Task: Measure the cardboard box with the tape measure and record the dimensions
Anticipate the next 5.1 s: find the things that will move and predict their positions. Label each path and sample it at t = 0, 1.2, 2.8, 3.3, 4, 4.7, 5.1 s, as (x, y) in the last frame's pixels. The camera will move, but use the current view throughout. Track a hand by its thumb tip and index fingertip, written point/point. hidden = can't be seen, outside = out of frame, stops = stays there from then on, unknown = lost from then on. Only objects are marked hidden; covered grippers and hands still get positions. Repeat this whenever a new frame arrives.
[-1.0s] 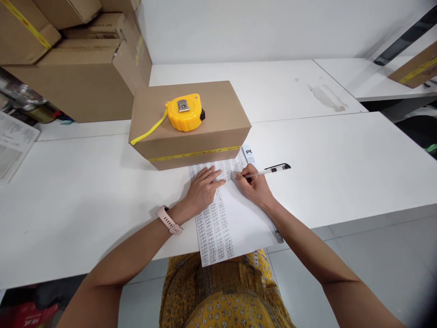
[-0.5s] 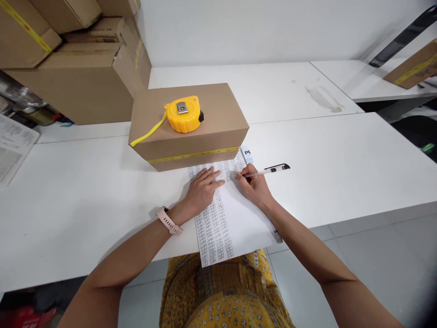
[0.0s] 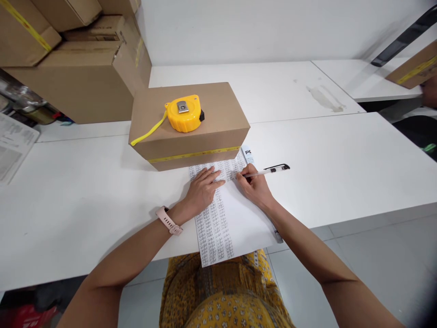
yellow tape measure: (185, 113) (185, 113) (81, 115) (110, 116) (189, 200) (221, 171) (189, 199)
black and white pen: (264, 171) (256, 182) stops
left hand: (212, 183)/(224, 182) (185, 135)/(186, 123) unknown
right hand: (236, 175)/(243, 179) (271, 171)/(262, 155) (232, 97)/(240, 98) (228, 102)/(231, 106) (214, 66)/(218, 80) (194, 82)/(198, 90) (236, 51)/(223, 71)

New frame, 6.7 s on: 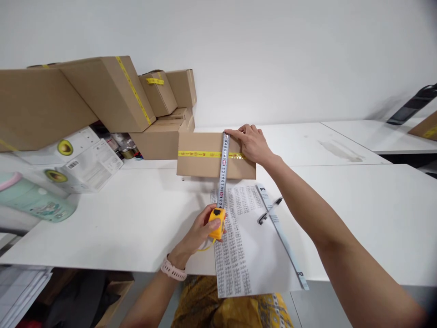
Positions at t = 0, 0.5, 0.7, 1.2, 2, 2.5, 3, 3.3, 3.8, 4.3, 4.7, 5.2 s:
yellow tape measure: (217, 222) (218, 225) (216, 231) (219, 260) (219, 236) (217, 217) (211, 218) stops
black and white pen: (270, 210) (270, 210) (270, 210) (270, 210) (270, 210) (294, 210) (282, 199) stops
cardboard box with yellow tape stripe: (216, 156) (217, 158) (217, 159) (212, 167) stops
left hand: (221, 219)/(219, 208) (220, 216)/(221, 210) (218, 226)/(218, 214) (226, 268)/(223, 239) (229, 256)/(219, 216) (224, 224)/(224, 207) (265, 246)/(259, 227) (265, 246)/(259, 225) (265, 244)/(260, 225) stops
right hand: (237, 138)/(225, 132) (239, 140)/(226, 134) (235, 141)/(229, 134) (259, 167)/(250, 158) (280, 210)/(269, 206) (287, 203)/(288, 208) (255, 200)/(262, 205) (256, 204)/(263, 208) stops

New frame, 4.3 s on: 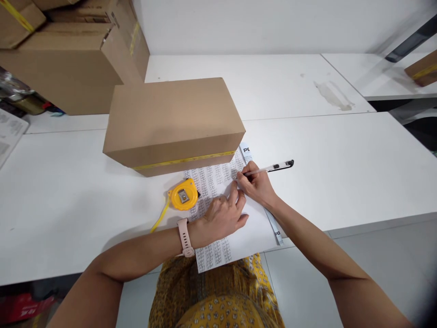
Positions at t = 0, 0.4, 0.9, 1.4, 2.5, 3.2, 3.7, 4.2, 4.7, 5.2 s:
black and white pen: (268, 169) (269, 169) (269, 167) (269, 167) (270, 166) (271, 166) (272, 166) (272, 166) (293, 167) (273, 183)
left hand: (245, 214)/(240, 193) (245, 214)/(239, 192) (246, 213)/(240, 192) (245, 214)/(239, 192) (245, 213)/(239, 194) (245, 214)/(238, 195) (245, 214)/(239, 193) (245, 214)/(240, 192) (245, 214)/(240, 193) (217, 202)/(213, 195)
right hand: (237, 174)/(244, 178) (238, 172)/(245, 177) (239, 173)/(246, 177) (239, 173)/(246, 177) (240, 172)/(247, 176) (241, 172)/(248, 176) (242, 171)/(249, 175) (243, 171)/(249, 175) (257, 161)/(260, 165) (276, 166)/(263, 151)

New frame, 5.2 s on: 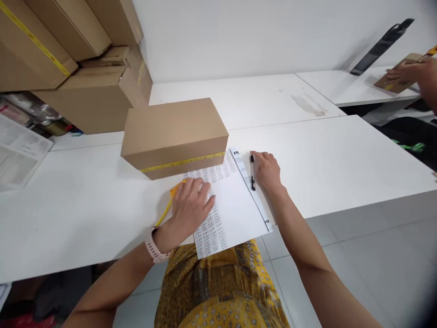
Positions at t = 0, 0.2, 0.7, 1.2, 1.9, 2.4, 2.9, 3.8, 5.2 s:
yellow tape measure: (180, 191) (186, 191) (198, 230) (78, 133) (104, 133) (106, 134) (99, 174) (196, 186) (166, 203)
left hand: (212, 195)/(208, 189) (191, 200)/(184, 182) (200, 243)/(200, 222) (67, 120)/(82, 123) (92, 124)/(107, 127) (91, 124)/(110, 129) unknown
right hand: (263, 165)/(251, 153) (267, 157)/(259, 148) (225, 218)/(214, 216) (255, 106)/(262, 108) (213, 116)/(212, 122) (214, 117)/(212, 124) (214, 116)/(222, 123) (179, 104)/(181, 108) (197, 74)/(203, 95)

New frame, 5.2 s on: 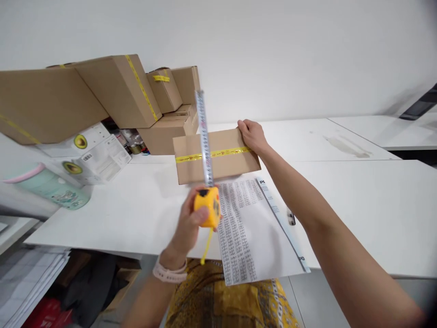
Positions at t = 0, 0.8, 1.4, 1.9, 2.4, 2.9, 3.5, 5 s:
yellow tape measure: (208, 206) (243, 227) (241, 241) (238, 249) (250, 249) (226, 205) (219, 202) (219, 202)
black and white pen: (290, 216) (290, 216) (290, 216) (290, 216) (290, 216) (289, 205) (297, 185) (290, 192)
left hand: (210, 206)/(207, 191) (251, 225)/(241, 210) (251, 254)/(233, 220) (248, 265)/(233, 228) (256, 273)/(237, 222) (230, 216)/(227, 189) (270, 232)/(268, 215) (272, 230)/(268, 211)
right hand: (240, 121)/(242, 134) (229, 130)/(219, 128) (227, 134)/(227, 129) (251, 153)/(242, 151) (281, 179)/(271, 175) (282, 192)/(289, 193) (280, 182)/(276, 191) (262, 194)/(269, 200)

